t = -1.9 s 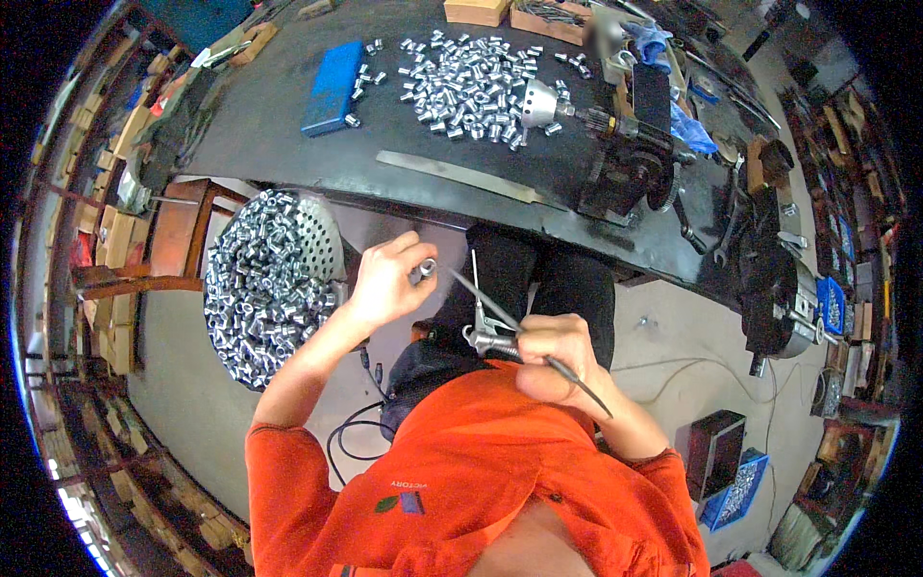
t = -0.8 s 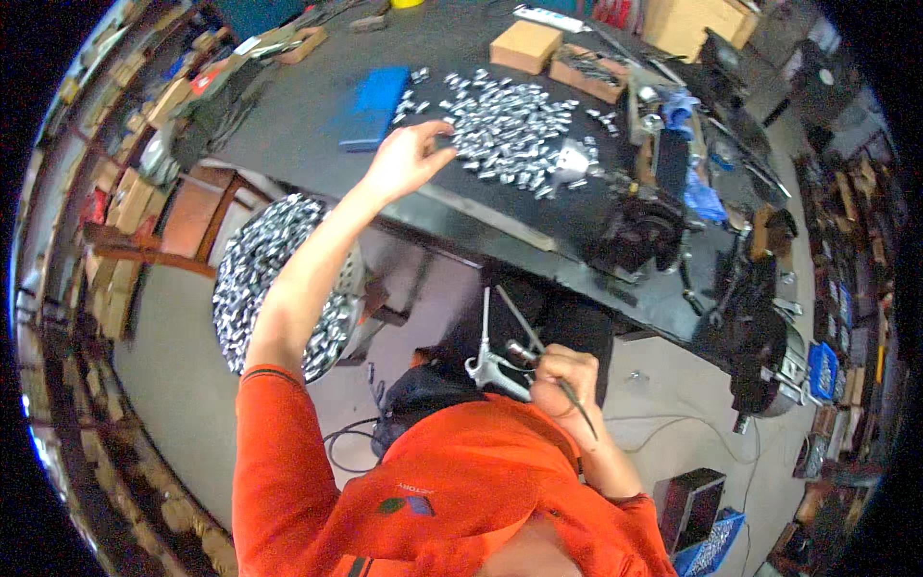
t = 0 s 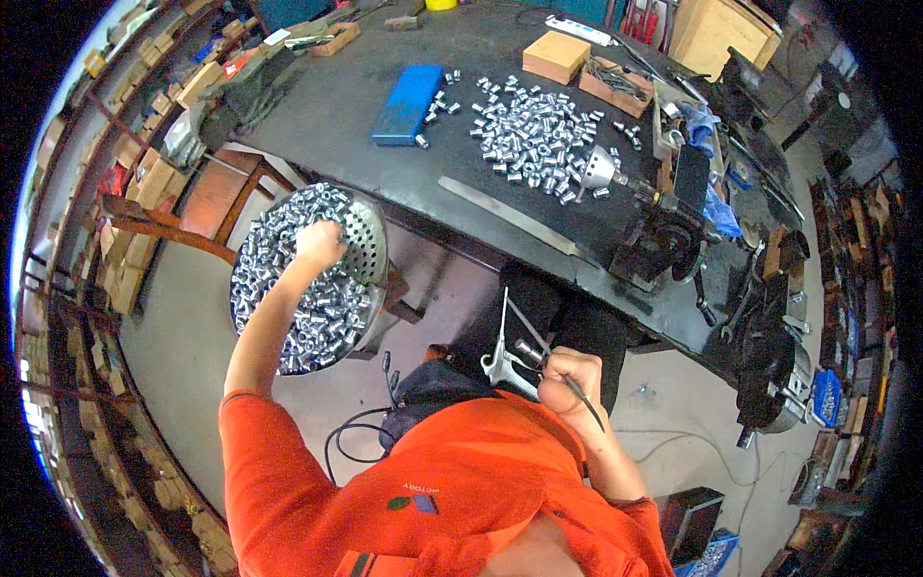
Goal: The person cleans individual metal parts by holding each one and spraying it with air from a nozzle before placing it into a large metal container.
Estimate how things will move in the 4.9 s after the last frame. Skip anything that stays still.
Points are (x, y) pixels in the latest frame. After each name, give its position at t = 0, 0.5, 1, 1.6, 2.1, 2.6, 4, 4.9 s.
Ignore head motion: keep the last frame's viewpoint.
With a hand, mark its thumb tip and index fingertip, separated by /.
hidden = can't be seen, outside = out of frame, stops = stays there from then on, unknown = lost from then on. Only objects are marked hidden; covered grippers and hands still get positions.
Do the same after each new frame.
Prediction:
long thin metal file: (557, 362) (548, 366) (534, 356) (557, 372) (521, 374) (573, 350) (571, 358) (538, 363)
cylindrical metal plug gauge: (532, 352) (514, 353) (506, 340) (524, 357) (482, 356) (544, 339) (546, 348) (508, 350)
small silver metal fitting: hidden (464, 316) (481, 326) (463, 299) (470, 313) (521, 125) hidden hidden
left hand: (341, 245)/(333, 240) (454, 318)/(469, 304) (478, 315)/(488, 321) (469, 308)/(472, 292) (471, 318)/(478, 302) (529, 140)/(522, 122) (346, 236)/(340, 234) (477, 316)/(486, 332)
right hand: (543, 382)/(563, 382) (529, 386)/(550, 383) (516, 378)/(532, 372) (529, 399)/(559, 391) (495, 395)/(520, 383) (549, 374)/(574, 375) (557, 379)/(577, 379) (520, 387)/(538, 381)

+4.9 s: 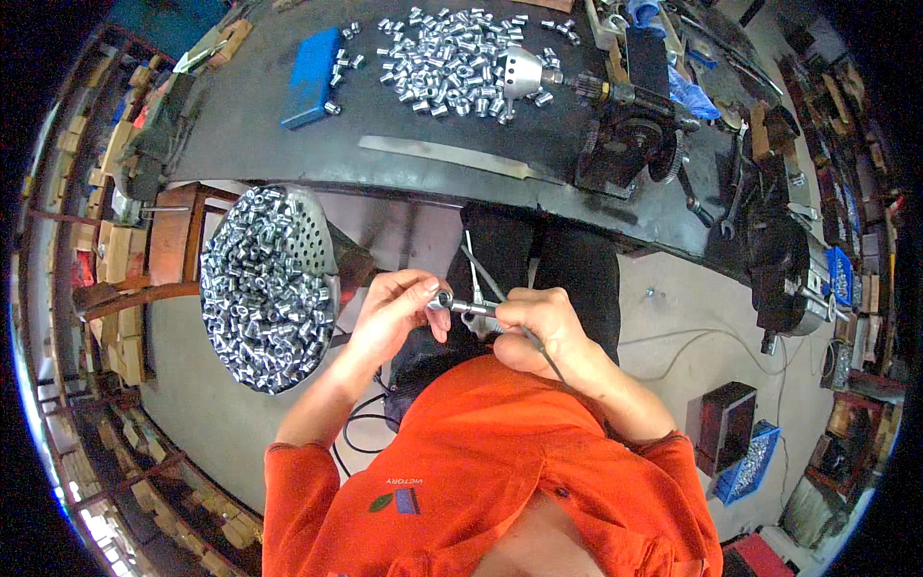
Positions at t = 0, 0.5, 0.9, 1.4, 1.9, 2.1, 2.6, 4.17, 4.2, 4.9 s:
long thin metal file: (515, 314) (509, 313) (532, 332) (520, 346) (517, 327) (546, 305) (552, 306) (508, 324) (505, 324) (519, 353)
cylindrical metal plug gauge: (476, 309) (476, 306) (494, 334) (480, 351) (456, 307) (509, 300) (523, 299) (470, 317) (470, 316) (478, 359)
small silver metal fitting: (441, 299) (450, 297) (417, 276) (417, 274) (464, 279) (438, 200) hidden hidden hidden hidden
small silver metal fitting: hidden hidden hidden hidden hidden hidden hidden (444, 312) (445, 312) (422, 279)
left hand: (430, 281)/(448, 293) (456, 307)/(455, 284) (423, 280)/(422, 261) (422, 282)/(420, 261) (460, 288)/(465, 268) (440, 210)/(441, 191) (331, 157)/(324, 143) (436, 303)/(449, 304) (440, 307)/(450, 302) (425, 288)/(424, 267)
right hand: (502, 346)/(519, 334) (496, 343)/(504, 333) (516, 374)/(549, 356) (506, 388)/(541, 368) (488, 342)/(503, 330) (528, 334)/(554, 329) (540, 328)/(561, 326) (496, 351)/(511, 340) (495, 348)/(509, 339) (508, 393)/(541, 373)

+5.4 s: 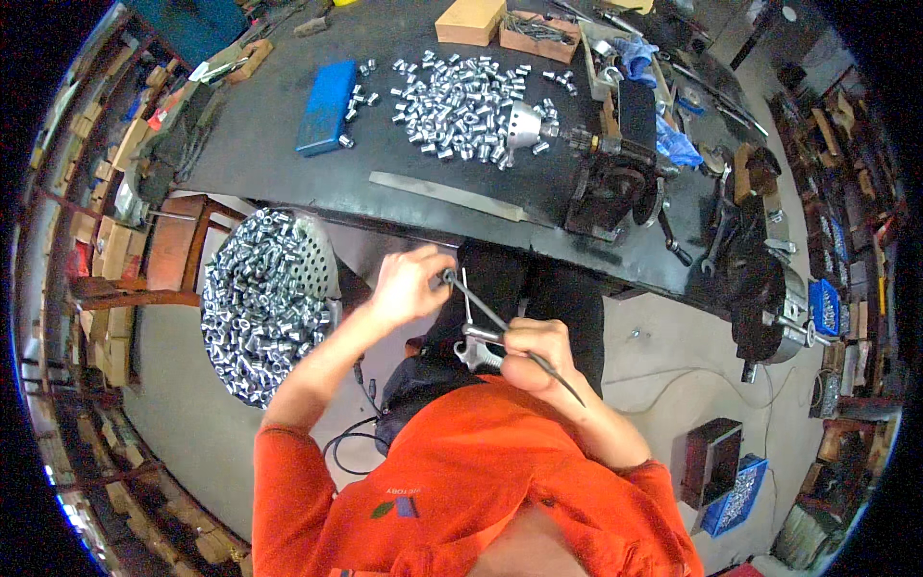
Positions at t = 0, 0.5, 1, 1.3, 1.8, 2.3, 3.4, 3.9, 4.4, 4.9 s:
long thin metal file: (519, 338) (550, 336) (538, 338) (532, 344) (504, 336) (514, 332) (530, 325) (534, 334) (531, 335) (526, 337)
cylindrical metal plug gauge: (485, 335) (524, 330) (511, 332) (501, 338) (465, 328) (479, 322) (497, 319) (506, 330) (501, 331) (494, 334)
small silver metal fitting: hidden hidden hidden (325, 247) (430, 318) (445, 306) (462, 216) hidden hidden hidden
left hand: (443, 285)/(447, 266) (393, 132)/(389, 110) (288, 266)/(294, 253) (326, 260)/(328, 242) (427, 336)/(437, 312) (442, 321)/(450, 307) (460, 224)/(464, 205) (356, 160)/(357, 143) (304, 232)/(293, 233) (327, 240)/(322, 244)
right hand: (504, 365)/(524, 359) (537, 357)/(554, 357) (528, 359)/(548, 355) (522, 367)/(541, 363) (488, 362)/(503, 356) (500, 357)/(513, 352) (512, 352)/(531, 348) (523, 358)/(542, 357) stops

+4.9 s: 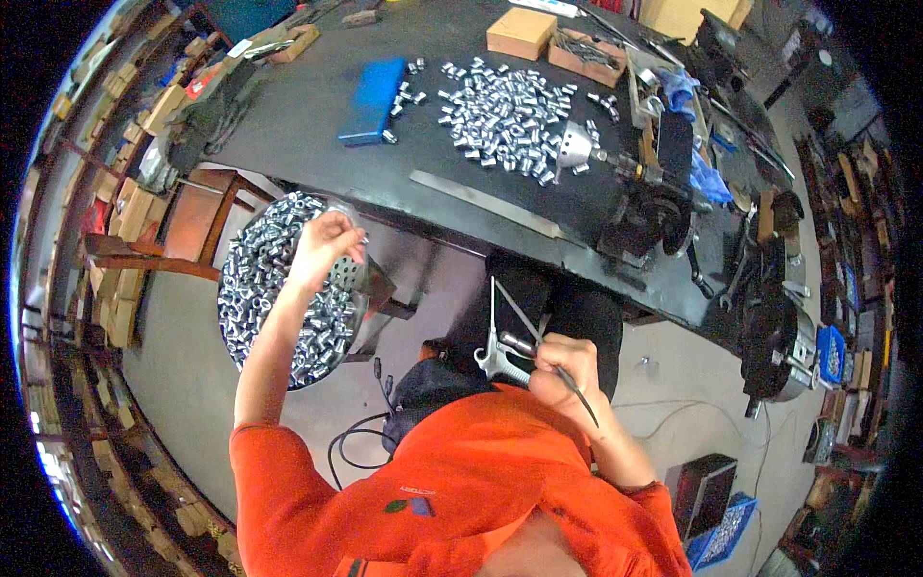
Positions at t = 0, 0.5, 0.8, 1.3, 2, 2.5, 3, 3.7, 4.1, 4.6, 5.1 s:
long thin metal file: (549, 351) (533, 355) (525, 349) (533, 351) (547, 368) (511, 353) (566, 347) (554, 356) (553, 358) (542, 351) (535, 338)
cylindrical metal plug gauge: (519, 345) (498, 341) (495, 340) (505, 340) (518, 366) (469, 328) (536, 337) (524, 351) (523, 351) (504, 336) (501, 326)
small silver metal fitting: (361, 238) (463, 321) (470, 330) (476, 329) (445, 287) (480, 305) (497, 99) hidden hidden hidden hidden
small silver metal fitting: hidden hidden hidden hidden hidden hidden hidden hidden (323, 224) (444, 300) (480, 316)
left hand: (360, 232)/(355, 236) (452, 304)/(470, 320) (474, 330)/(472, 323) (484, 339)/(491, 324) (446, 295)/(451, 278) (473, 319)/(484, 296) (508, 115)/(505, 96) (322, 236)/(315, 229) (326, 231)/(319, 225) (449, 319)/(451, 301) (486, 332)/(491, 310)
right hand: (539, 373)/(560, 371) (517, 378)/(534, 371) (511, 370)/(524, 366) (514, 367)/(532, 371) (535, 402)/(564, 391) (491, 364)/(508, 352) (551, 369)/(568, 370) (539, 382)/(561, 378) (547, 375)/(564, 377) (523, 370)/(545, 366) (516, 360)/(526, 355)

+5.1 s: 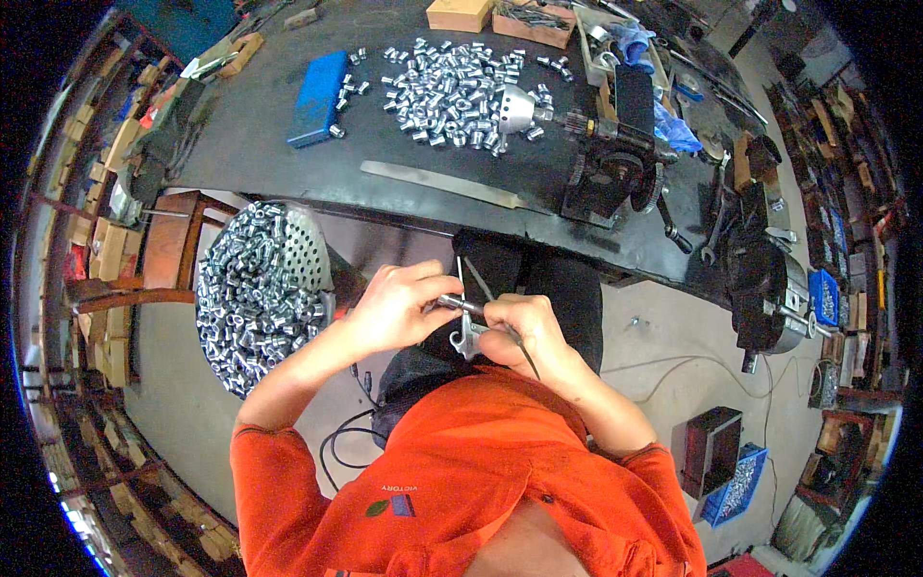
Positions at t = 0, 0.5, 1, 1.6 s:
long thin metal file: (505, 316) (531, 316) (513, 328) (544, 317)
cylindrical metal plug gauge: (467, 307) (496, 304) (465, 319) (516, 311)
small silver metal fitting: (444, 300) (417, 268) (431, 280) (463, 100)
left hand: (452, 315)/(455, 292) (421, 274)/(425, 254) (430, 289)/(436, 265) (473, 118)/(469, 101)
right hand: (488, 341)/(498, 335) (512, 345)/(537, 336) (491, 351)/(512, 345) (531, 340)/(548, 340)

